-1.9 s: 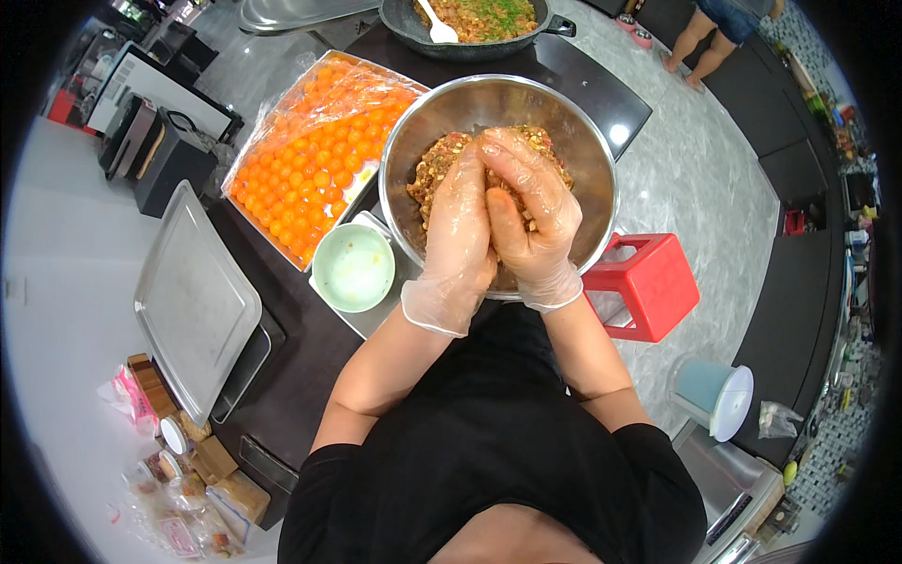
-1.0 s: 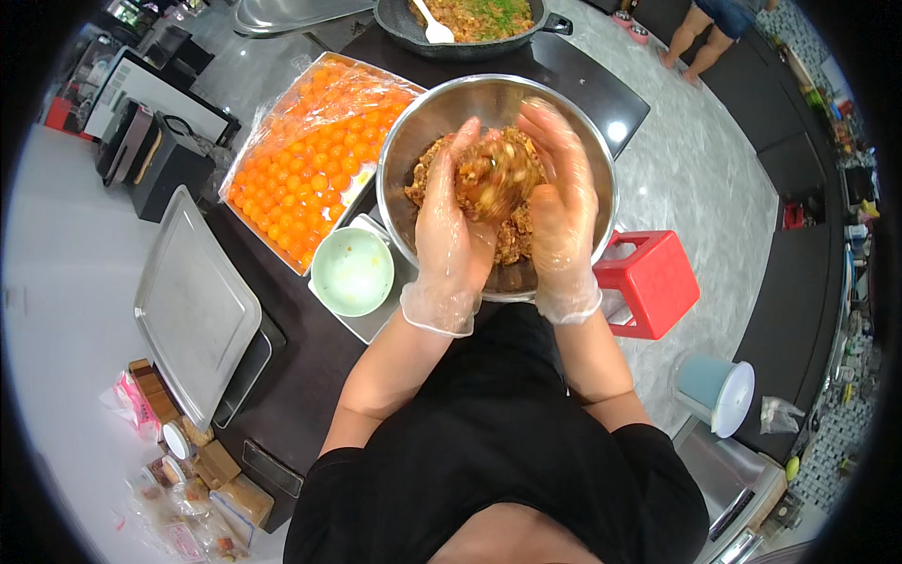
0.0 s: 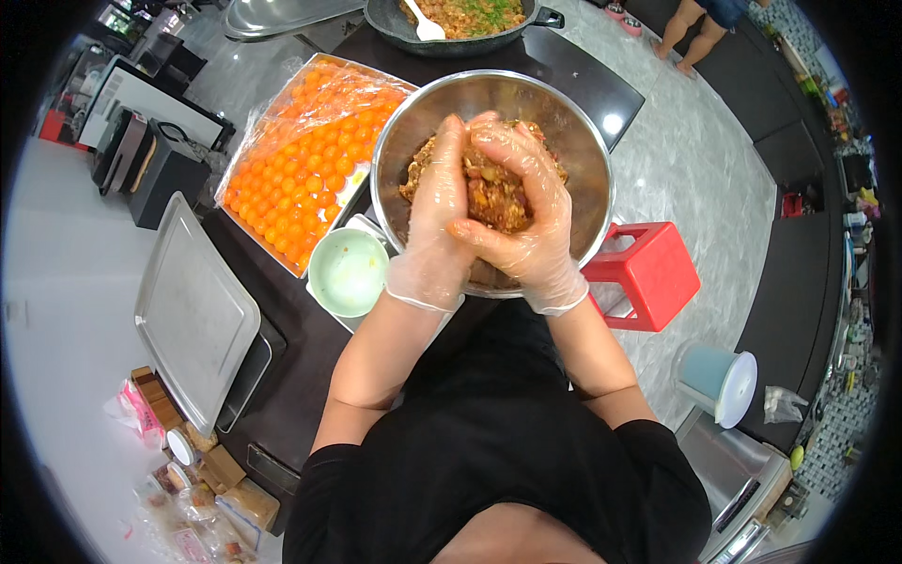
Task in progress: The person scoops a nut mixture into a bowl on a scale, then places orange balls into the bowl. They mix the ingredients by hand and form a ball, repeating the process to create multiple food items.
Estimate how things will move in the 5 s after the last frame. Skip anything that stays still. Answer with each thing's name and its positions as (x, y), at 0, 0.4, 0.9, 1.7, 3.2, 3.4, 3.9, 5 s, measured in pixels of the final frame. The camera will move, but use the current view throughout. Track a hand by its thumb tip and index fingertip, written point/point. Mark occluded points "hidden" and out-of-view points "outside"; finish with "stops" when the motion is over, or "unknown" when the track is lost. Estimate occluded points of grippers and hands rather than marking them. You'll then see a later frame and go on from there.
ball of brown nut mixture: (496, 190) (490, 170) (516, 187) (490, 173) (511, 147) (497, 177) (486, 166) (495, 164)
left hand: (453, 116)/(506, 119) (447, 146)/(485, 132) (471, 136)/(507, 125) (446, 131)/(488, 110) (445, 121)/(483, 103) (456, 117)/(495, 112) (461, 137)/(485, 118) (440, 120)/(488, 111)
right hand: (467, 200)/(495, 144) (473, 186)/(507, 122) (482, 178)/(485, 133) (485, 165)/(495, 111) (502, 151)/(520, 98) (476, 172)/(492, 122) (504, 129)/(487, 100) (542, 117)/(507, 93)

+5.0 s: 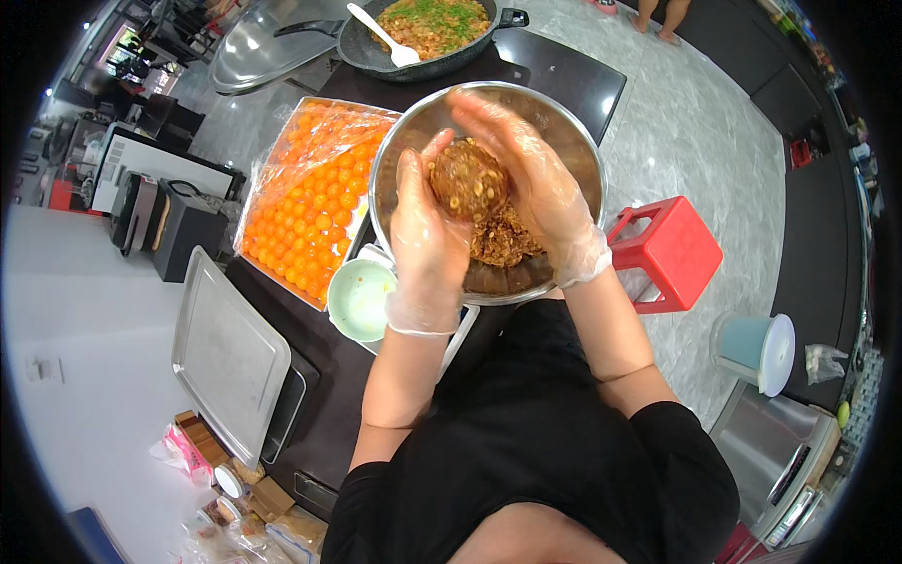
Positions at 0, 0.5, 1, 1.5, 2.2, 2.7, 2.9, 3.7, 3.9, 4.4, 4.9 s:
ball of brown nut mixture: (469, 180) (476, 182) (486, 197) (472, 194) (467, 196) (487, 168) (459, 192) (463, 192) (450, 169) (460, 178) (462, 196)
left hand: (411, 150)/(456, 129) (435, 147)/(474, 140) (446, 148)/(484, 137) (432, 149)/(467, 133) (414, 145)/(459, 128) (401, 161)/(461, 131) (417, 149)/(452, 133) (420, 146)/(455, 130) (408, 151)/(450, 127) (425, 143)/(457, 125) (418, 142)/(451, 129)
right hand: (498, 126)/(463, 110) (497, 105)/(461, 109) (445, 220)/(462, 145) (444, 204)/(445, 153) (451, 207)/(453, 147) (474, 165)/(468, 119) (437, 190)/(430, 152) (430, 183)/(428, 168) (446, 162)/(442, 122) (440, 167)/(433, 137) (434, 183)/(429, 161)

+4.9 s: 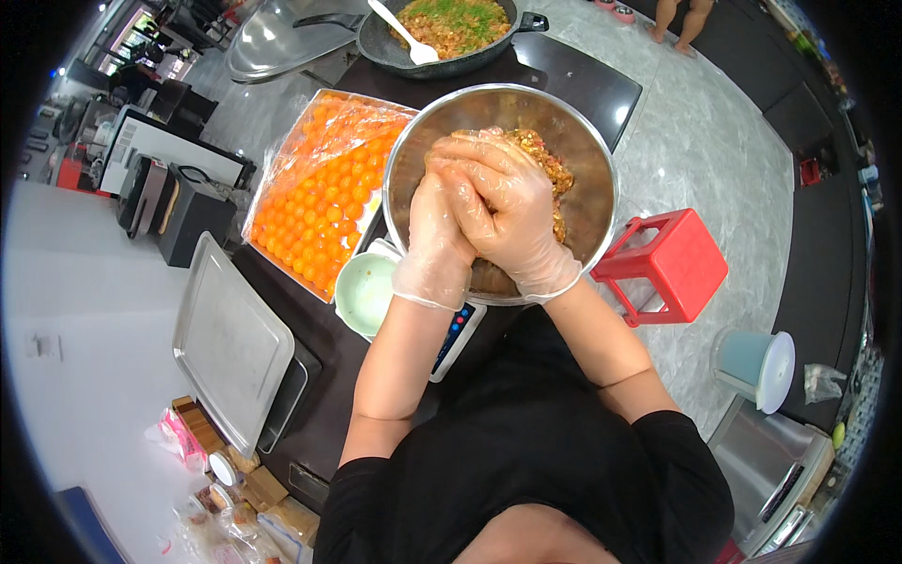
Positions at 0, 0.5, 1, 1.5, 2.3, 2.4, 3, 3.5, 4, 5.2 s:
ball of brown nut mixture: (476, 195) (490, 171) (487, 160) (470, 170) (350, 231) (340, 271) (364, 307) (364, 307) (364, 307) (445, 240)
left hand: (435, 139)/(467, 128) (437, 151)/(477, 140) (428, 147)/(462, 126) (413, 148)/(447, 126) (341, 212)/(357, 186) (360, 257)/(355, 226) (333, 290)/(328, 267) (331, 296)/(323, 274) (367, 312)/(351, 269) (426, 202)/(445, 179)
right hand: (449, 181)/(445, 159) (461, 185)/(467, 141) (450, 175)/(466, 117) (451, 169)/(460, 119) (537, 131)/(516, 124) (544, 154)/(526, 150) (548, 179)/(540, 177) (541, 201)/(538, 194) (544, 207)/(540, 200) (479, 243)/(481, 210)

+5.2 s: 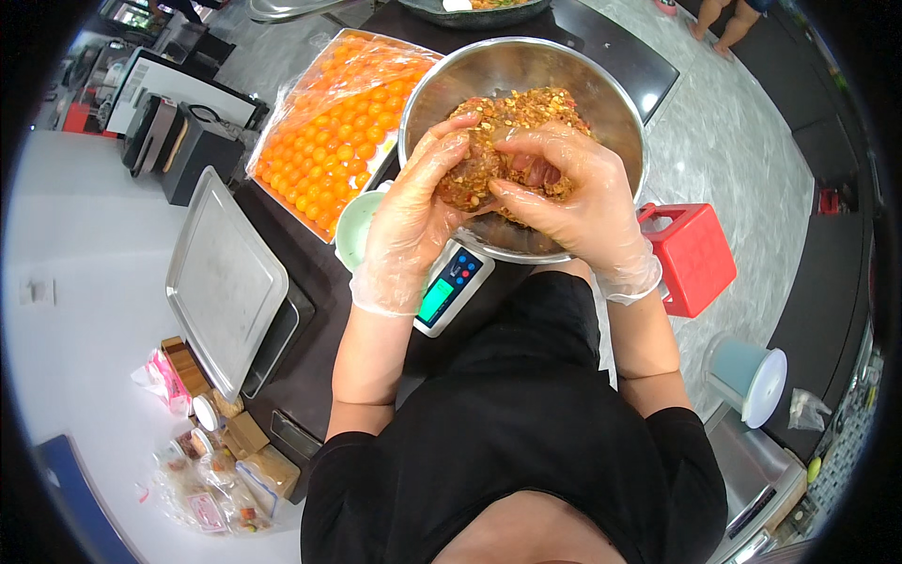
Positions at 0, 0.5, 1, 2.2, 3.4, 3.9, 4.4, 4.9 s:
ball of brown nut mixture: (469, 175) (464, 177) (459, 174) (444, 189) (472, 137) (441, 132) (446, 142) (488, 134)
left hand: (451, 137)/(473, 118) (440, 146)/(462, 124) (431, 145)/(460, 125) (374, 156)/(450, 112) (420, 117)/(454, 91) (431, 117)/(432, 86) (419, 123)/(435, 91) (421, 117)/(457, 84)
right hand: (504, 186)/(510, 151) (505, 169)/(501, 156) (505, 175)/(499, 159) (571, 165)/(567, 157) (503, 119)/(465, 86) (488, 151)/(478, 115) (542, 126)/(541, 120) (444, 159)/(470, 81)

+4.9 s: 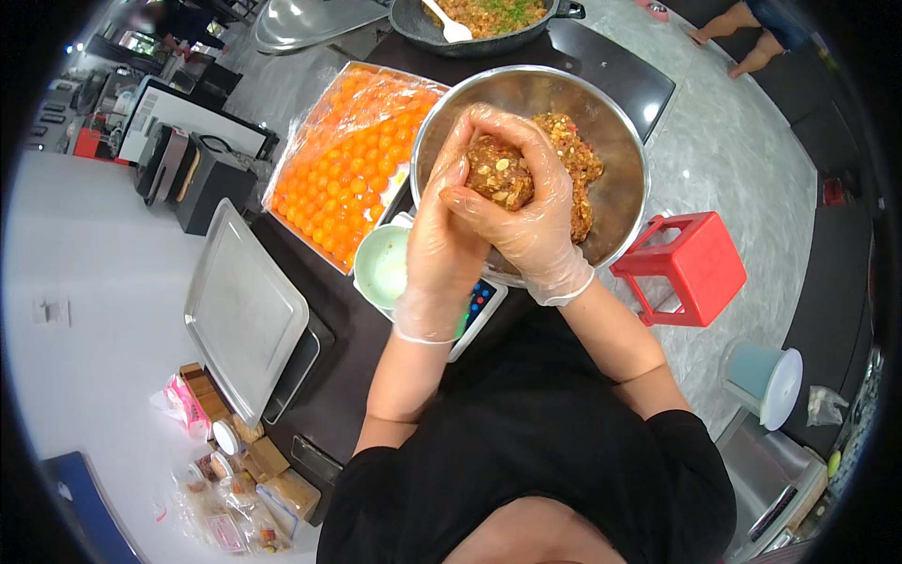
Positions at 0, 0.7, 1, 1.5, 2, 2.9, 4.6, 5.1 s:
ball of brown nut mixture: (498, 172) (468, 175) (379, 231) (396, 268) (396, 268) (391, 257) (521, 168) (519, 180)
left hand: (434, 156)/(465, 121) (428, 144)/(458, 129) (402, 231)/(392, 199) (373, 255)/(367, 234) (378, 262)/(367, 241) (412, 267)/(395, 231) (459, 132)/(516, 120) (472, 142)/(511, 126)
right hand: (457, 196)/(478, 120) (473, 124)/(444, 113) (563, 116)/(536, 107) (584, 146)/(571, 139) (573, 190)/(572, 183) (571, 192)/(573, 191) (530, 141)/(505, 116) (534, 167)/(512, 116)

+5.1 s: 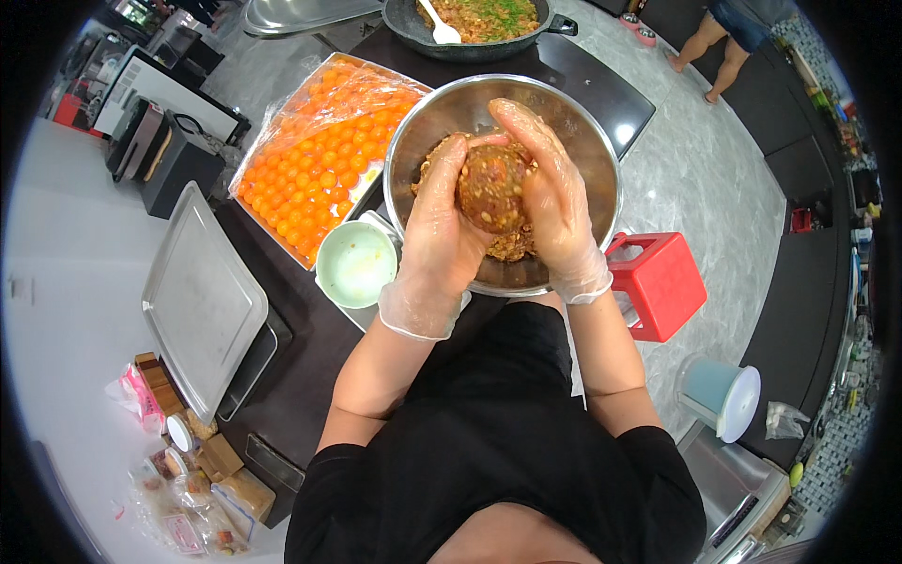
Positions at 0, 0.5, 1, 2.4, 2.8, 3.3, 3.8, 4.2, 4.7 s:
ball of brown nut mixture: (496, 188) (482, 190) (492, 172) (473, 192) (473, 192) (468, 196) (446, 192) (456, 198) (462, 199)
left hand: (452, 145)/(492, 132) (465, 153)/(486, 134) (452, 150)/(492, 136) (469, 169)/(475, 140) (448, 162)/(479, 147) (448, 167)/(466, 144) (399, 159)/(459, 148) (433, 169)/(455, 149) (438, 172)/(462, 153)
right hand: (514, 176)/(496, 122) (516, 191)/(522, 167) (482, 206)/(508, 132) (517, 193)/(522, 175) (524, 182)/(519, 174) (510, 171)/(517, 167) (532, 171)/(538, 172) (495, 206)/(499, 180) (505, 199)/(512, 189)

